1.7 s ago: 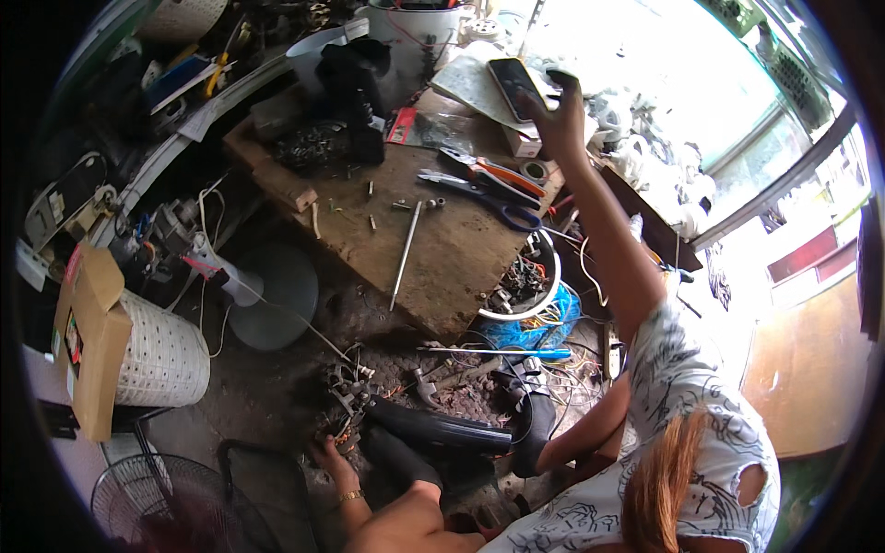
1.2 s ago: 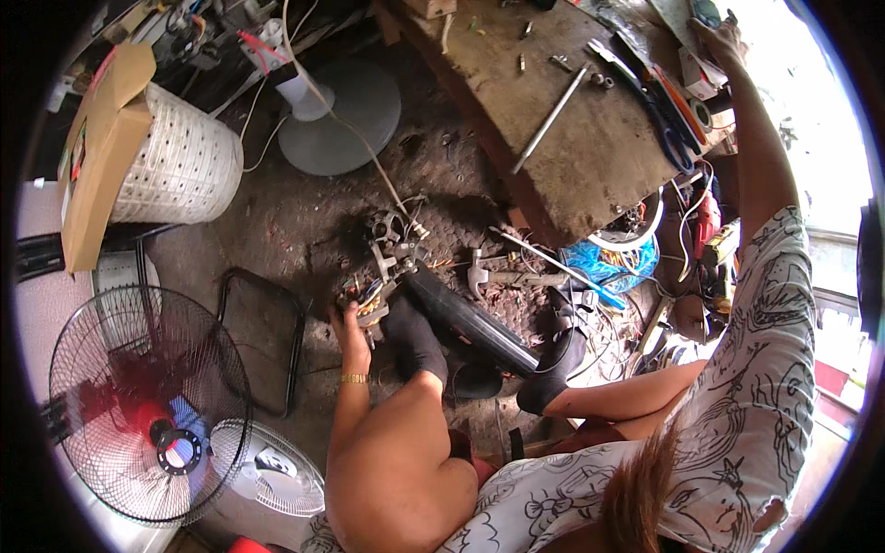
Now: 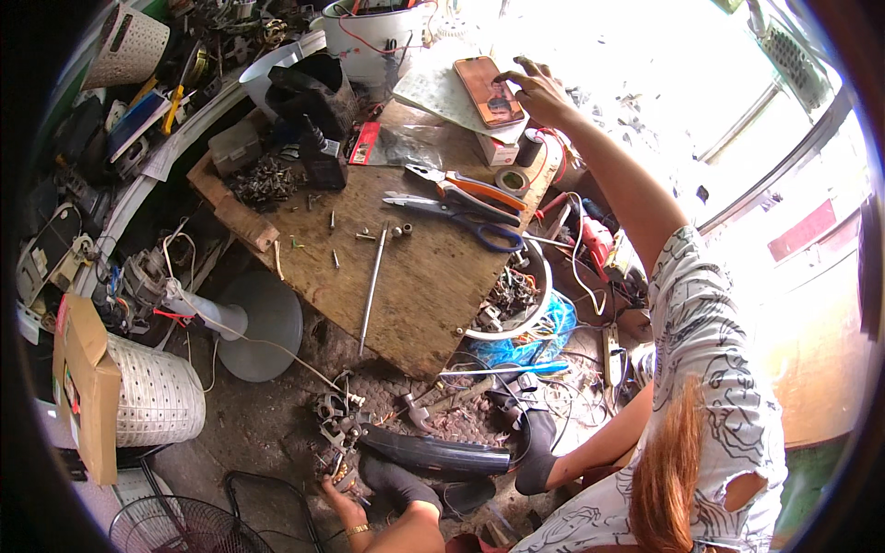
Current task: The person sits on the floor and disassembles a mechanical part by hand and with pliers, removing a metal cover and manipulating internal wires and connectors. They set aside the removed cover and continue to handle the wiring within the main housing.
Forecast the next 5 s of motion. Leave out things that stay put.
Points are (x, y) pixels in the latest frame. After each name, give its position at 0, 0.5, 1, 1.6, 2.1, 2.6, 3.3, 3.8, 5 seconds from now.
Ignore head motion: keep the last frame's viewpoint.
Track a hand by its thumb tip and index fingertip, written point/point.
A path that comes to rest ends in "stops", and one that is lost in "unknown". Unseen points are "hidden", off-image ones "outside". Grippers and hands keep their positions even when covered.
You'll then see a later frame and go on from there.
fan motor stator with copper windings: (336, 466) (337, 466) (340, 467) (339, 467) (338, 465) (341, 459) (353, 442) (349, 444) (347, 453)
black fan stand column with metal motor bracket: (429, 453) (429, 453) (429, 453) (429, 453) (429, 453) (424, 454) (415, 392) (410, 398) (420, 409)
left hand: (323, 476)/(318, 471) (324, 474)/(320, 471) (325, 475)/(320, 470) (324, 476)/(319, 472) (326, 476)/(326, 471) (322, 468)/(325, 461) (342, 449)/(348, 438) (340, 452)/(324, 455) (339, 454)/(326, 445)
right hand: (514, 94)/(496, 81) (517, 88)/(493, 71) (499, 95)/(481, 82) (511, 91)/(488, 85) (532, 177)/(520, 151) (435, 470)/(423, 429) (446, 414)/(428, 375) (438, 413)/(420, 377) (361, 445)/(346, 438)

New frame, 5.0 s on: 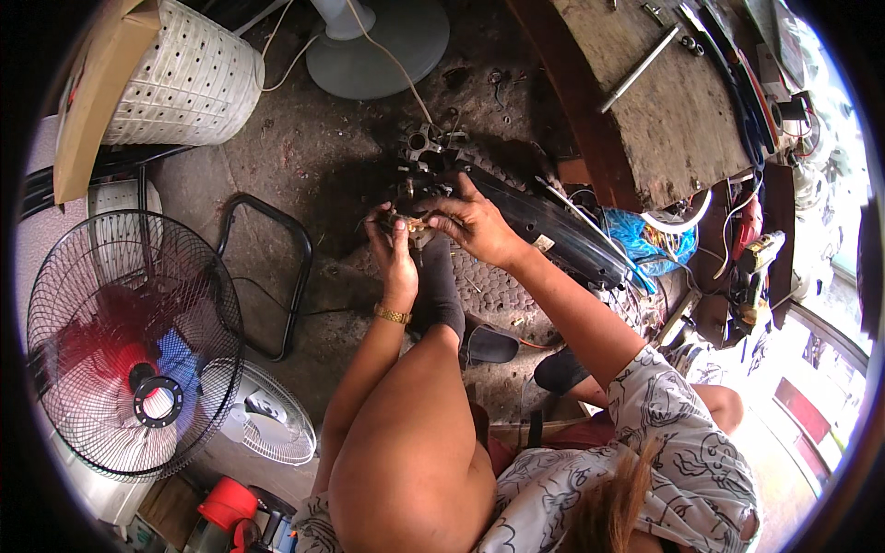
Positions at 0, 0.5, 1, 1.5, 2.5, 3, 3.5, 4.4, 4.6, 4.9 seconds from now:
fan motor stator with copper windings: (409, 225) (420, 224) (430, 228) (432, 228) (430, 227) (424, 225) (405, 202) (397, 202) (398, 205) (403, 205)
left hand: (397, 222)/(386, 203) (419, 226)/(409, 203) (437, 235)/(428, 212) (424, 209)/(423, 210) (451, 257)/(431, 208) (442, 246)/(413, 211) (419, 212)/(383, 196) (402, 208)/(369, 202) (380, 205)/(388, 200) (374, 197)/(401, 195)
right hand: (434, 225)/(422, 206) (440, 226)/(435, 215) (450, 235)/(450, 223) (443, 233)/(444, 220) (441, 235)/(441, 221) (439, 231)/(437, 197) (432, 252)/(436, 238) (435, 243)/(430, 231) (430, 242)/(430, 234) (427, 232)/(434, 230)

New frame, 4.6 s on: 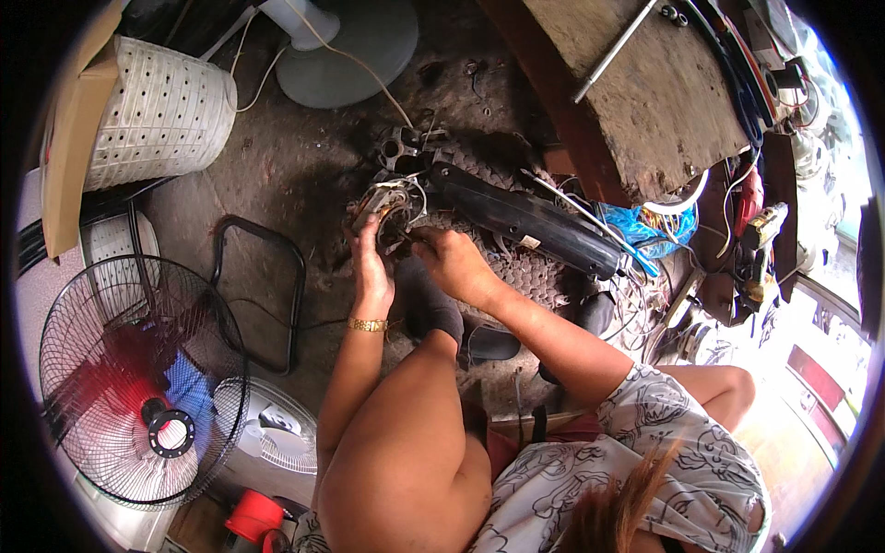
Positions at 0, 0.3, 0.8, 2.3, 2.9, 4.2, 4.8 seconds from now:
fan motor stator with copper windings: (383, 212) (388, 211) (373, 203) (181, 154) (846, 192) (697, 158) (672, 137)
black fan stand column with metal motor bracket: (520, 220) (520, 220) (520, 220) (644, 340) (776, 367) (763, 322) (765, 293)
left hand: (363, 215)/(372, 207) (356, 207)/(385, 201) (336, 202)/(363, 191) (104, 188)/(129, 126) unknown
right hand: (417, 248)/(417, 239) (413, 238)/(421, 235) (437, 263)/(434, 258) (547, 347)/(584, 206) (755, 343)/(763, 247) (683, 96)/(641, 46) (708, 82)/(710, 29)

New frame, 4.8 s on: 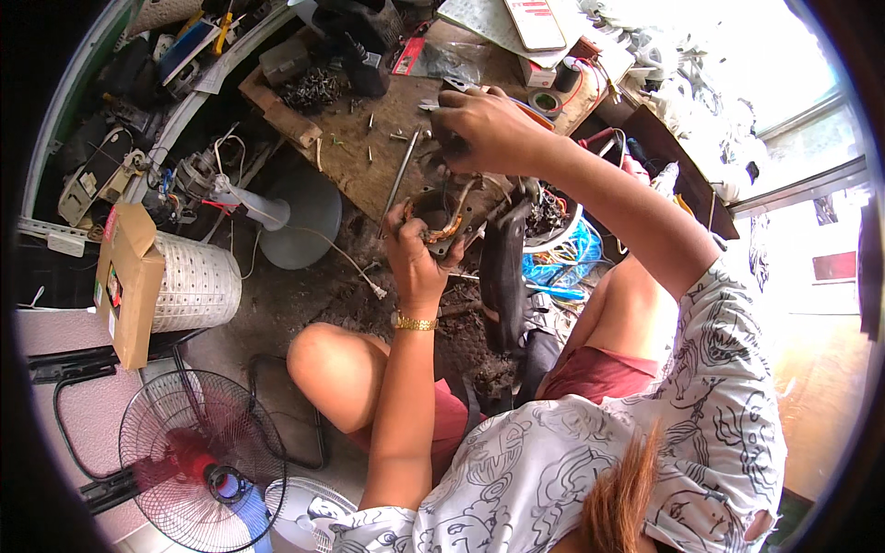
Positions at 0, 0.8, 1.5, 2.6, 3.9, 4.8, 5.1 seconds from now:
fan motor stator with copper windings: (437, 221) (440, 233) (434, 227) (422, 211) (424, 212) (428, 208) (434, 208)
left hand: (471, 239)/(423, 219) (470, 251)/(429, 224) (414, 248)/(422, 230) (409, 230)/(411, 213) (420, 230)/(425, 215) (438, 225)/(429, 216) (438, 228)/(431, 222)
right hand: (454, 167)/(441, 131) (469, 245)/(446, 238) (473, 245)/(453, 241) (460, 208)/(455, 207) (457, 208)/(461, 209) (459, 208)/(463, 207) (455, 54)/(448, 49)

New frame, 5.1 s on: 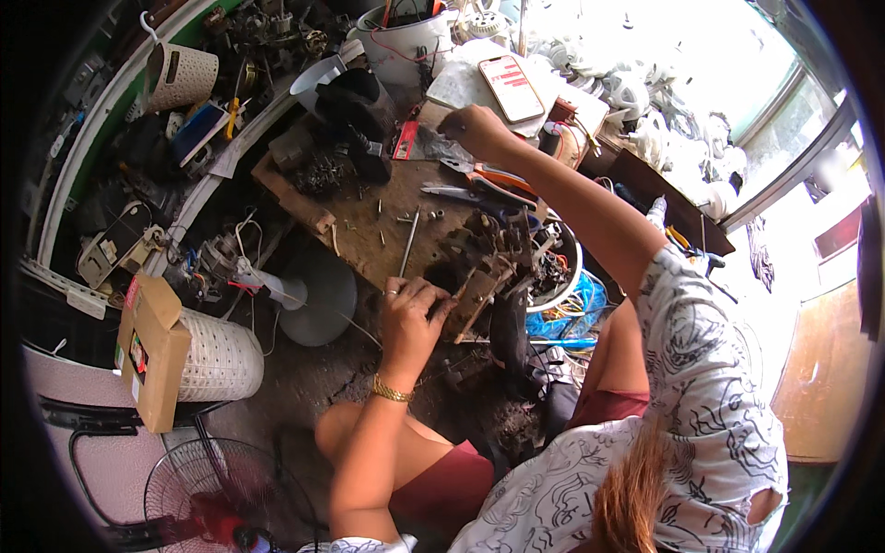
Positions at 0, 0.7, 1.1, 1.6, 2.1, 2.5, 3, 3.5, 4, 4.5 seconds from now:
fan motor stator with copper windings: (442, 285) (445, 288) (441, 289) (438, 288) (453, 284) (440, 283) (429, 277) (431, 277) (419, 278) (427, 276)
small piece of sandpaper: hidden (436, 117) (429, 120) (446, 108) (454, 115) (516, 306) (455, 335) (443, 318) (435, 308) (444, 314)
left hand: (448, 302)/(441, 298) (452, 309)/(447, 300) (451, 309)/(445, 300) (448, 306)/(440, 300) (458, 297)/(451, 292) (443, 295)/(438, 293) (425, 288)/(421, 288) (430, 286)/(420, 285) (422, 286)/(410, 279) (429, 283)/(421, 278)
right hand: (443, 139)/(437, 134) (453, 135)/(453, 131) (446, 139)/(452, 135) (436, 121)/(446, 121) (440, 151)/(446, 142) (507, 311)/(503, 312) (466, 330)/(469, 332) (452, 313)/(451, 310) (440, 306)/(444, 297) (450, 312)/(453, 306)

